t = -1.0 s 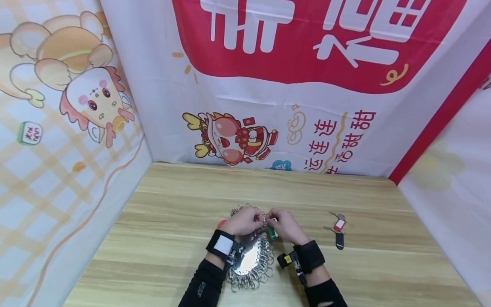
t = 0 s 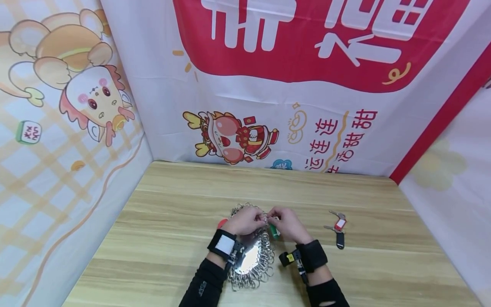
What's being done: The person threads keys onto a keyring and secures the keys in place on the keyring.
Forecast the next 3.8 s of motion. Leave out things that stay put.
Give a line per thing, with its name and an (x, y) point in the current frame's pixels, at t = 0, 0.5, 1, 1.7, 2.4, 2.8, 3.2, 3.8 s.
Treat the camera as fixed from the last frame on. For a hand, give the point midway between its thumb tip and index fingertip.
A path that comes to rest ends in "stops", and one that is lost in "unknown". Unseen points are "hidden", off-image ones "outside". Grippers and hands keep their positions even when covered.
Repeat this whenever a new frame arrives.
key with green tag: (274, 229) (273, 228) (276, 231) (281, 227) (282, 229) stops
left hand: (261, 223) (262, 225) (262, 228) (259, 224) (255, 230) (257, 234) (266, 247) (269, 248)
right hand: (264, 218) (263, 218) (264, 224) (275, 230) (283, 224) (327, 218) (336, 236) (335, 233)

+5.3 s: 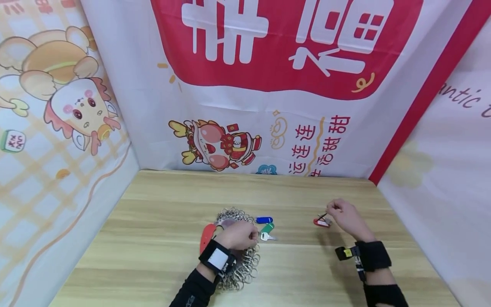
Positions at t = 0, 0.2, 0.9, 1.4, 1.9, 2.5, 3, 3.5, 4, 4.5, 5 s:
key with black tag: (325, 214) (325, 218) (260, 230) stops
left hand: (250, 242) (251, 240) (248, 234) stops
right hand: (322, 209) (312, 207) (251, 232) stops

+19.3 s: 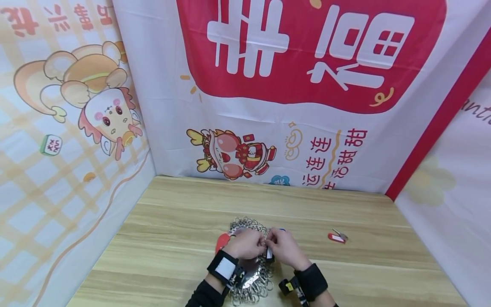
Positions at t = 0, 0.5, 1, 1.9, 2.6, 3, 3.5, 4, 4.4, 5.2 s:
key with black tag: (269, 253) (270, 254) (269, 250) (274, 240) (284, 258) (283, 263) (286, 265) stops
left hand: (259, 248) (258, 247) (259, 247) (261, 246) (252, 240) (247, 249) (259, 269) (265, 275) (267, 277) (264, 274)
right hand: (263, 241) (262, 242) (262, 239) (266, 242) (277, 257) (279, 258) (335, 240) (339, 239) stops

